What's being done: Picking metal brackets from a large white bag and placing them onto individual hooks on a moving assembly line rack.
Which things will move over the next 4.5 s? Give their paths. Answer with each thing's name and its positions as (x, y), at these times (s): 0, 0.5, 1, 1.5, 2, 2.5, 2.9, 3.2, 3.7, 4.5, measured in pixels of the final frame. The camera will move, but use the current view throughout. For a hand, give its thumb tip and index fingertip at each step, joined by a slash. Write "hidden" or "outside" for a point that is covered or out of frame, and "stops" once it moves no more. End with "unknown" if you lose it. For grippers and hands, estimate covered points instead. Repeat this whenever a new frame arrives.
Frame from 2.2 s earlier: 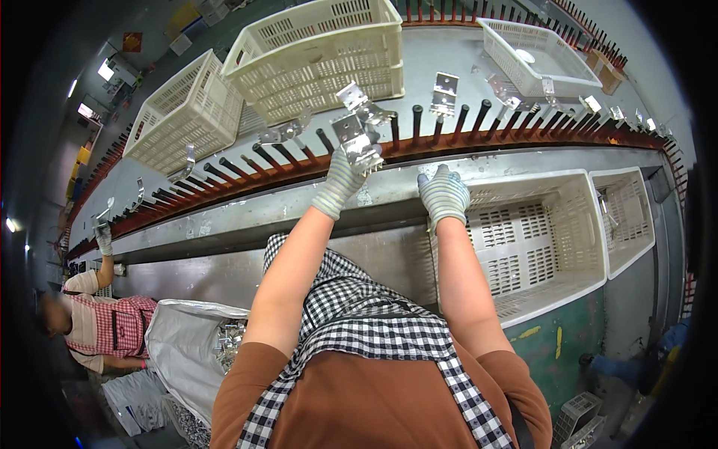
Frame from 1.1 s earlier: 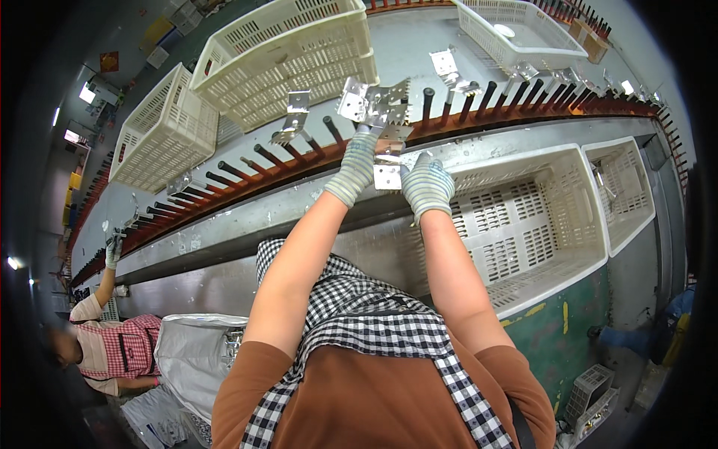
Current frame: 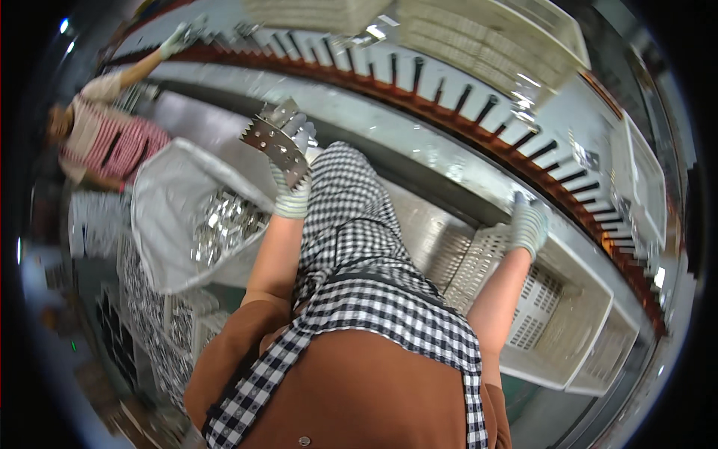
bunch of metal brackets: hidden hidden hidden (448, 57) (500, 124) (507, 86) (544, 189) (539, 161) (581, 157) (204, 208)
left hand: (305, 132)/(296, 117) (204, 181)/(214, 178) (321, 108)/(328, 96) (456, 68)/(452, 55) (519, 140)/(521, 140) (527, 116)/(535, 98) (538, 192)/(546, 189) (534, 165)/(535, 165) (545, 185)/(555, 181) (209, 194)/(213, 186)

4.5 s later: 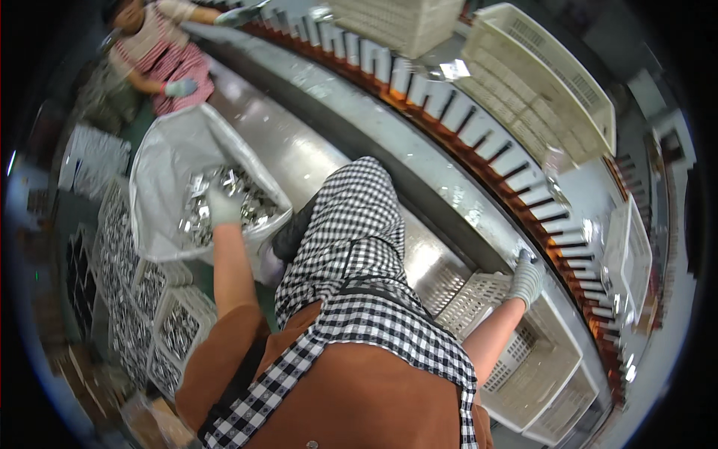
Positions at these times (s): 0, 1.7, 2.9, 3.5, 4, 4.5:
bunch of metal brackets: hidden (518, 191) (534, 240) (535, 198) (473, 111) (242, 160)
left hand: (220, 174)/(224, 167) (531, 210)/(540, 203) (518, 249)/(527, 247) (528, 187)/(530, 199) (487, 129)/(492, 117) (243, 150)/(247, 150)
right hand: (525, 251)/(535, 259) (520, 249)/(525, 258) (514, 250)/(520, 254) (521, 252)/(528, 263) stops

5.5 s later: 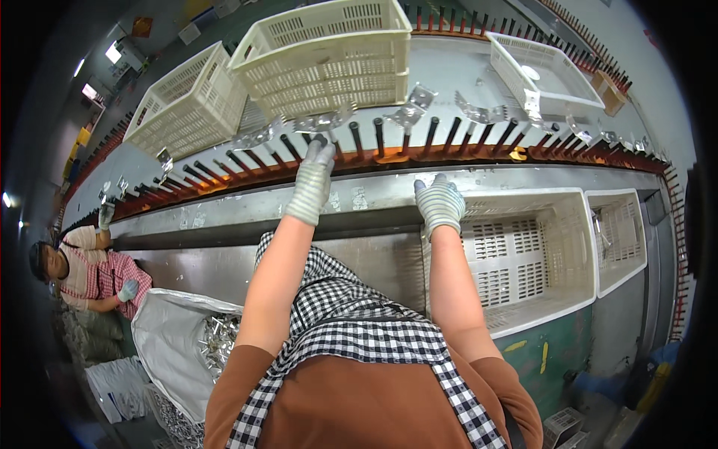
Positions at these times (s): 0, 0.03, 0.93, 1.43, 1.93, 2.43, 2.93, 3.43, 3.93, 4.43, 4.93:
bunch of metal brackets: (323, 121) (318, 122) (376, 136) (355, 132) (427, 147) (391, 137) (234, 184) hidden hidden hidden hidden
bunch of metal brackets: hidden hidden hidden hidden hidden hidden hidden hidden hidden (331, 110) (382, 154)
left hand: (327, 147)/(325, 140) (330, 143)/(327, 137) (395, 140)/(390, 131) (385, 143)/(390, 125) (438, 172)/(443, 158) (401, 156)/(403, 145) (264, 171)/(242, 157) (178, 308)/(186, 306) (238, 203)/(237, 192) (337, 119)/(336, 111) (412, 150)/(408, 142)

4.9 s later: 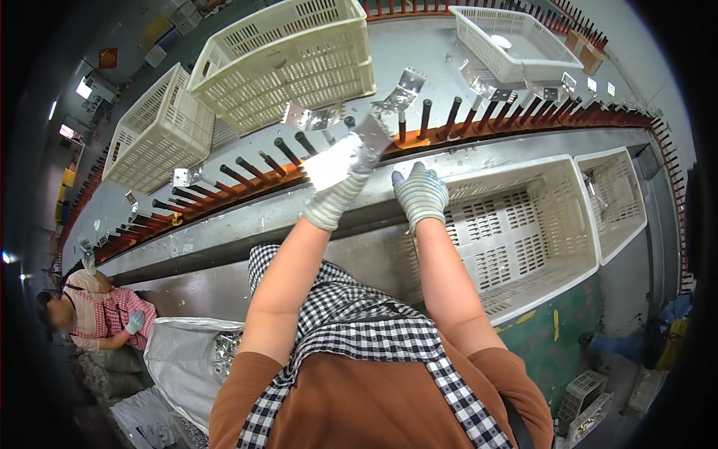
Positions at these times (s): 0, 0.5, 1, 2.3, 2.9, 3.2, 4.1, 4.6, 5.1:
bunch of metal brackets: (346, 155) (322, 116) (414, 156) (196, 267) hidden hidden hidden hidden hidden
bunch of metal brackets: hidden hidden hidden hidden hidden hidden (250, 119) (349, 130) (341, 122)
left hand: (376, 145)/(371, 137) (344, 122)/(343, 116) (411, 170)/(420, 153) (199, 264)/(208, 250) (188, 331)/(208, 326) (197, 259)/(200, 249) (288, 111)/(276, 90) (378, 136)/(373, 125) (380, 143)/(375, 121)

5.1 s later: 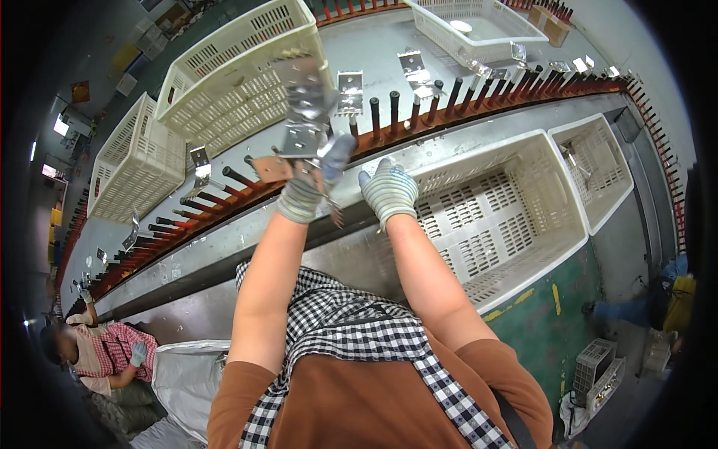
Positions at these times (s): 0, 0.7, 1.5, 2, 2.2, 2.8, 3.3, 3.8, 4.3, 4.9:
bunch of metal brackets: (301, 132) (376, 145) (259, 146) (155, 310) (180, 368) hidden hidden hidden hidden hidden
bunch of metal brackets: hidden hidden hidden hidden hidden hidden (225, 158) (218, 188) (236, 152) (365, 156)
left hand: (342, 147)/(334, 127) (394, 158)/(389, 125) (282, 165)/(276, 151) (159, 289)/(156, 277) (170, 340)/(167, 335) (185, 312)/(185, 305) (240, 166)/(234, 162) (243, 167)/(245, 158) (271, 148)/(258, 139) (371, 177)/(368, 144)
right hand: (365, 173)/(384, 169) (359, 177)/(370, 161) (366, 173)/(389, 165) (367, 174)/(389, 165) (369, 174)/(391, 165) (367, 174)/(391, 164) (365, 173)/(388, 165) (367, 173)/(389, 166) (366, 174)/(388, 166) (365, 175)/(377, 169)

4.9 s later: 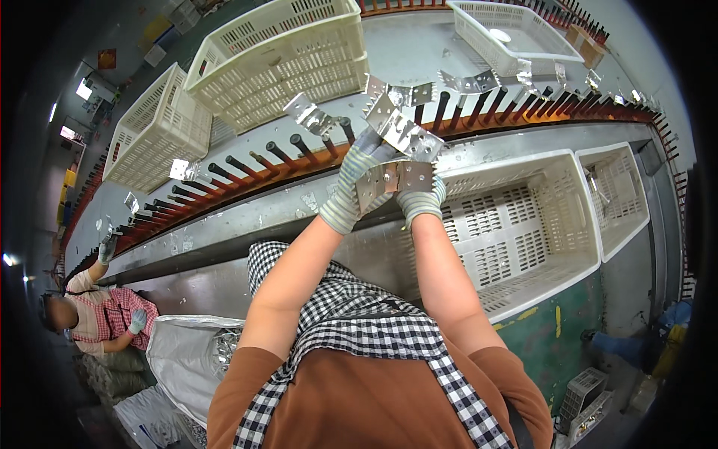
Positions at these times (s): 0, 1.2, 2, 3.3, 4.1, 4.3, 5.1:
bunch of metal brackets: (399, 152) (185, 215) hidden hidden hidden hidden hidden
bunch of metal brackets: hidden hidden hidden (294, 158) (315, 133) (386, 154) (261, 124)
left hand: (403, 173)/(404, 140) (212, 188)/(204, 178) (199, 305)/(196, 301) (322, 139)/(326, 131) (340, 131)/(350, 120) (399, 175)/(399, 154) (315, 134)/(301, 109)
right hand: (393, 171)/(405, 166) (397, 168)/(420, 163) stops

